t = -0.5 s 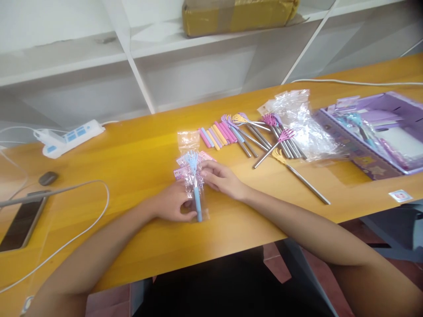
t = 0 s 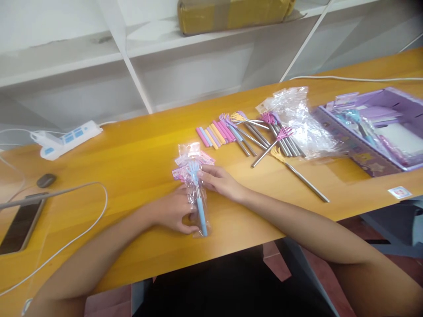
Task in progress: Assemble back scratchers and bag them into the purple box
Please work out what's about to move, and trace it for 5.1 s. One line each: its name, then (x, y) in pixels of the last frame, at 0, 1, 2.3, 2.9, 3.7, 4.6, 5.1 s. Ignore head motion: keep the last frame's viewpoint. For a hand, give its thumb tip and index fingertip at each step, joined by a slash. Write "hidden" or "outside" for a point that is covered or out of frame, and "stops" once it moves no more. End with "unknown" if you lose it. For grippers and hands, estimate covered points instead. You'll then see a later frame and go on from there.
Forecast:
blue back scratcher in clear plastic bag: (197, 194) (203, 234) (201, 234) (202, 235) (204, 237) stops
small pink label card: hidden (200, 165) (201, 168) (192, 182) (194, 175) (191, 184) (191, 188)
left hand: (199, 231)/(195, 222) (187, 179)/(186, 174) (183, 173)/(186, 174) (182, 173)/(187, 174) (186, 176)/(188, 172) (182, 175)/(186, 174) (182, 175)/(186, 173)
right hand: (196, 173)/(190, 178) (204, 168)/(203, 172) (208, 164)/(202, 162) (198, 190)/(199, 192) (200, 173)/(200, 170) (200, 179)/(193, 178) (201, 183)/(192, 184)

